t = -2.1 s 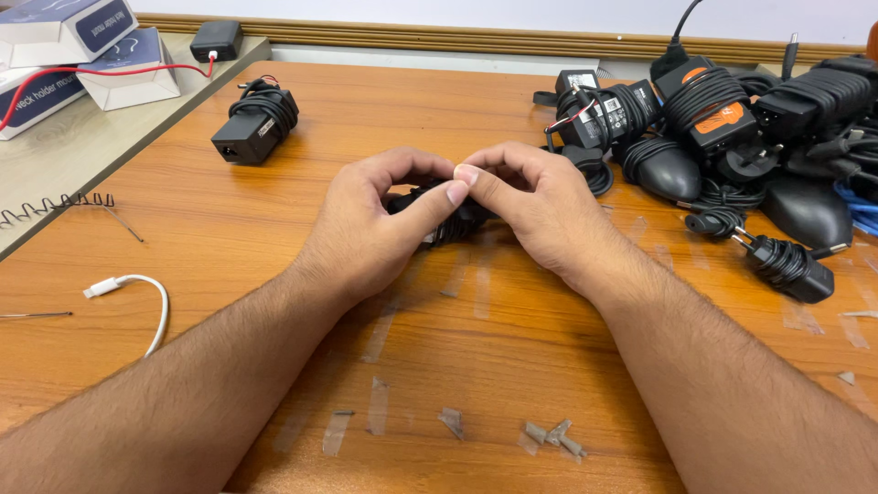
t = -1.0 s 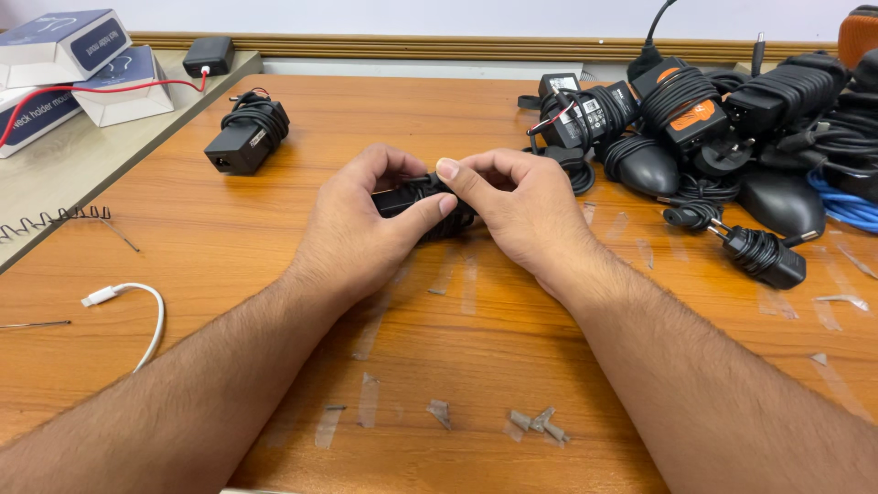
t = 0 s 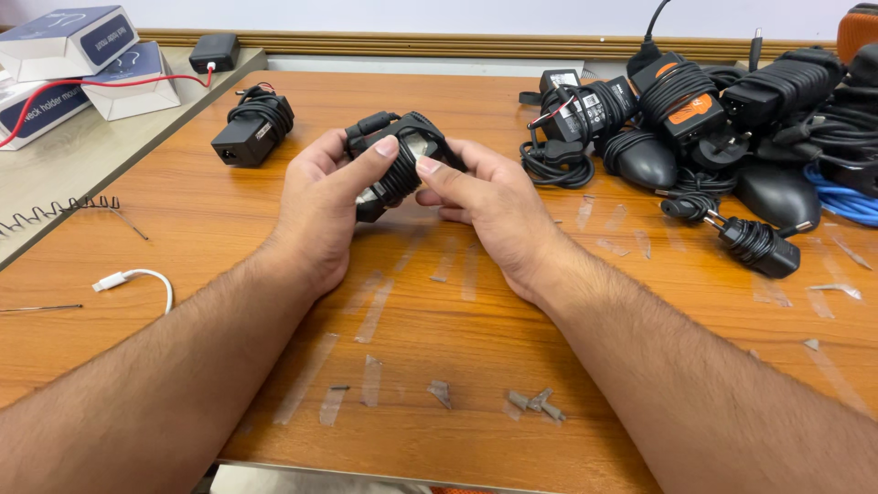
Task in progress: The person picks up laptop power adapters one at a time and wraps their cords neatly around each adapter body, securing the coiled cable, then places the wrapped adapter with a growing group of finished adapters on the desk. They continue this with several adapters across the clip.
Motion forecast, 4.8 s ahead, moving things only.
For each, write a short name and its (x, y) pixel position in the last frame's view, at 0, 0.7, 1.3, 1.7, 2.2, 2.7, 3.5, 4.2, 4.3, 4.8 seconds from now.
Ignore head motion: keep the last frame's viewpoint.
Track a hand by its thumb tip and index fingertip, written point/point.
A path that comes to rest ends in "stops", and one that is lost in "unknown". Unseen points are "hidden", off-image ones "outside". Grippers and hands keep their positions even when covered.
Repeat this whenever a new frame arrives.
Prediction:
black power adapter with strap and white label: (394, 163) (389, 154) (329, 147) (348, 151) (347, 141) (320, 133) stops
black Dell power adapter with yellow sticker: (587, 111) (587, 111) (587, 111) (587, 111) (587, 111) (587, 111) (585, 110) (445, 137) (448, 144) (457, 155)
left hand: (388, 144)/(391, 132) (406, 150)/(388, 131) (360, 155)/(312, 128) (358, 171)/(336, 120) (346, 173)/(319, 140) (319, 159)/(273, 122) (354, 149)/(317, 127) (409, 82)/(459, 124) (427, 84)/(469, 127) (468, 148)/(421, 105)
right hand: (427, 164)/(414, 155) (422, 176)/(431, 149) (476, 170)/(481, 157) (546, 139)/(546, 128) (581, 152)/(593, 129) (569, 161)/(581, 141) (567, 135)/(587, 124) (475, 137)/(464, 130) (473, 142)/(459, 133) (483, 142)/(486, 132)

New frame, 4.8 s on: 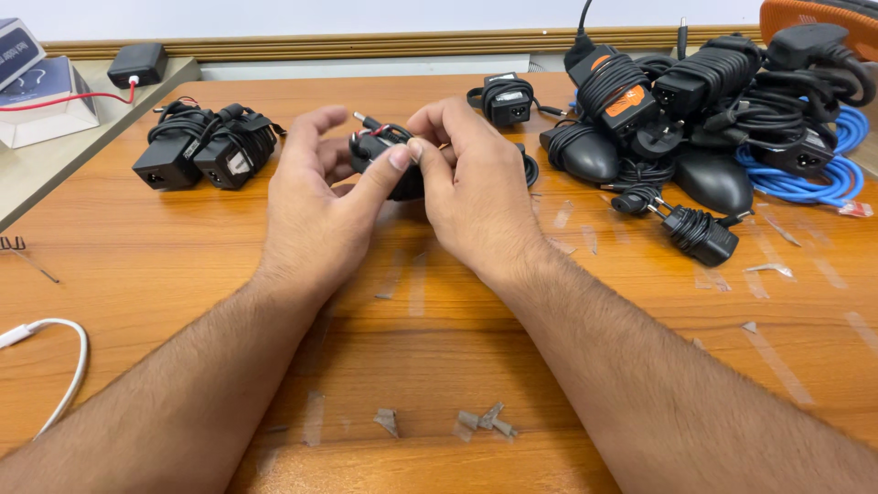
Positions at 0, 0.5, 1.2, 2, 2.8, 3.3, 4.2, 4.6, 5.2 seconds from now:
black Dell power adapter with yellow sticker: (390, 161) (390, 190) (382, 193) (382, 180) (392, 144) (358, 152) (301, 148) (354, 154) (325, 148)
left hand: (398, 153)/(347, 110) (355, 157)/(357, 177) (341, 155)/(352, 193) (321, 138)/(347, 157) (352, 121)/(372, 148) (340, 126)/(383, 155) (332, 115)/(325, 141) (397, 173)/(378, 128) (369, 160)/(323, 132)
right hand: (416, 145)/(418, 136) (416, 177)/(398, 166) (394, 193)/(416, 198) (491, 130)/(489, 120) (398, 138)/(396, 191) (419, 157)/(405, 179) (455, 126)/(460, 105) (436, 115)/(402, 147) (614, 50)/(574, 47)

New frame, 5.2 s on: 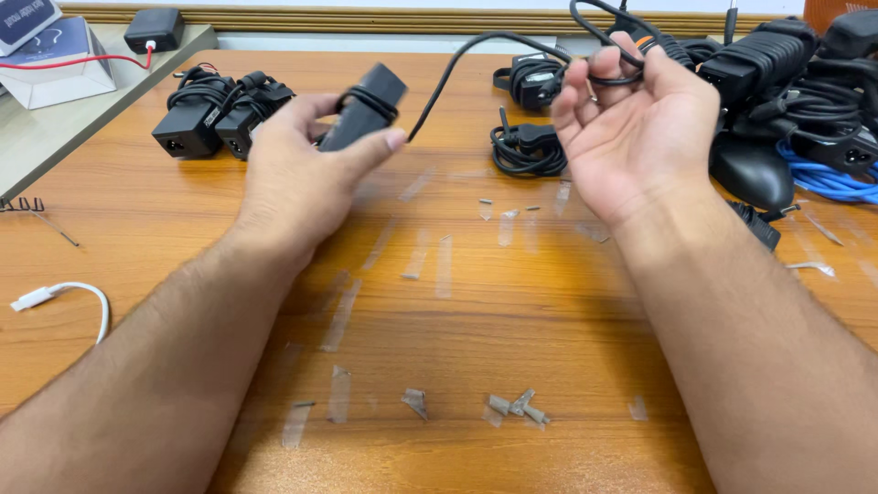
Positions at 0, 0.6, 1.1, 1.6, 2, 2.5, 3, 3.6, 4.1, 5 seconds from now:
black Dell power adapter with yellow sticker: (358, 121) (359, 114) (340, 126) (362, 114) (354, 100) (349, 117) (396, 138) (339, 113) (333, 123) (334, 134)
left hand: (395, 138)/(348, 107) (374, 93)/(382, 110) (364, 103)/(361, 128) (356, 78)/(381, 106) (317, 52)/(379, 88) (358, 92)/(364, 115) (413, 134)/(413, 136) (307, 81)/(366, 112) (294, 91)/(373, 118) (368, 130)/(345, 133)
right hand: (659, 33)/(618, 28) (436, 105)/(417, 135) (617, 67)/(573, 78) (409, 144)/(414, 80) (441, 122)/(445, 128) (515, 99)/(512, 76) (456, 113)/(444, 104) (517, 112)/(508, 115) (367, 196)/(379, 117) (427, 186)/(469, 181)

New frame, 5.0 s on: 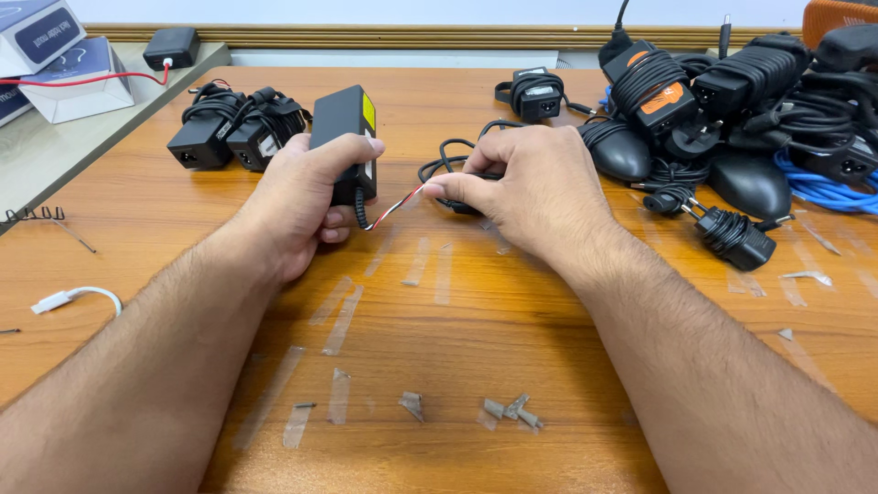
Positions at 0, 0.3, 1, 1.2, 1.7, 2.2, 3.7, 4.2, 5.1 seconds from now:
black Dell power adapter with yellow sticker: (344, 144) (380, 158) (406, 178) (394, 172) (420, 173) (425, 160) (411, 182) (424, 160) (418, 139)
left hand: (376, 140)/(355, 143) (397, 164)/(396, 174) (415, 175)/(409, 190) (401, 162)/(408, 164) (431, 226)/(428, 180) (413, 178)/(421, 170) (409, 176)/(417, 186) (383, 145)/(426, 160) (422, 160)/(415, 131)
right hand: (432, 193)/(473, 188) (432, 195)/(470, 127) (429, 215)/(475, 191) (428, 220)/(457, 136) (434, 186)/(444, 160) (435, 174)/(438, 149) (457, 176)/(467, 146) (458, 119)/(455, 150) (431, 120)/(439, 185)

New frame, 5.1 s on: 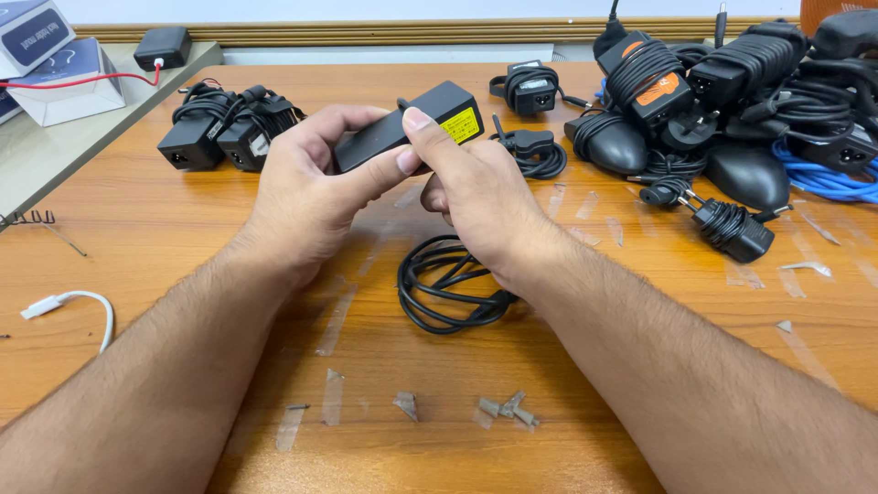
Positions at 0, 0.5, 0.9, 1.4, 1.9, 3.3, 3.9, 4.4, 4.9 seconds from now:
black Dell power adapter with yellow sticker: (407, 134) (412, 145) (402, 149) (406, 156) (394, 145) (405, 152) (435, 153) (419, 108) (408, 128)
left hand: (411, 156)/(405, 126) (413, 168)/(405, 137) (418, 175)/(394, 134) (419, 188)/(415, 154) (417, 189)/(397, 143) (422, 200)/(376, 150) (427, 213)/(407, 138) (405, 146)/(365, 86) (368, 110)/(382, 121)
right hand: (419, 115)/(430, 180) (416, 128)/(435, 208) (407, 155)/(419, 200) (417, 152)/(436, 197) (411, 145)/(427, 199) (422, 177)/(426, 219) (429, 125)/(438, 212) (432, 97)/(444, 179) (420, 124)/(428, 193)

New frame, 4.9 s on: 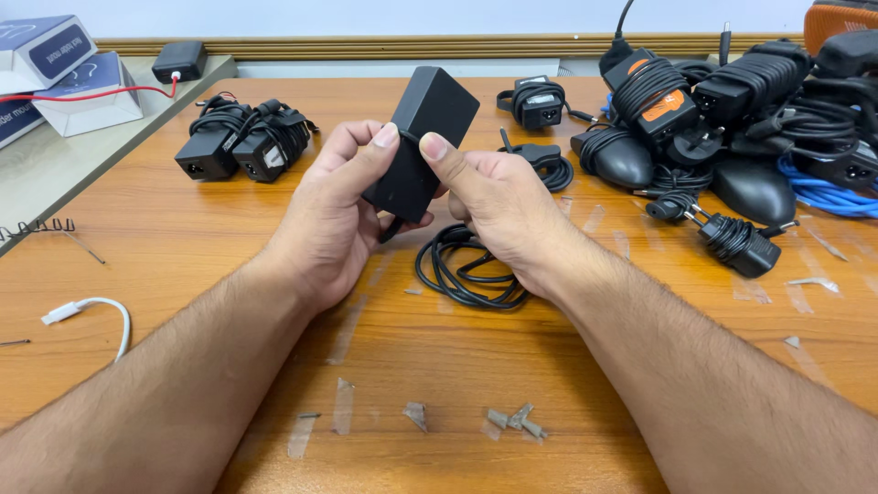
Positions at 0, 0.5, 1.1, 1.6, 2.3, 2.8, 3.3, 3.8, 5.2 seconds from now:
black Dell power adapter with yellow sticker: (420, 143) (422, 141) (422, 136) (419, 130) (435, 146) (432, 150) (432, 154) (439, 143) (409, 142)
left hand: (383, 126)/(395, 136) (386, 131)/(422, 180) (388, 125)/(425, 182) (387, 129)/(423, 177) (431, 177)/(404, 168) (430, 186)/(391, 151) (439, 208)/(411, 179) (445, 201)/(426, 142) (355, 112)/(407, 182)
right hand: (432, 139)/(439, 205) (438, 142)/(429, 203) (435, 131)/(441, 218) (436, 127)/(460, 210) (428, 135)/(426, 224) (424, 139)/(436, 198) (421, 152)/(429, 199) (430, 164)/(421, 159) (413, 162)/(422, 202)

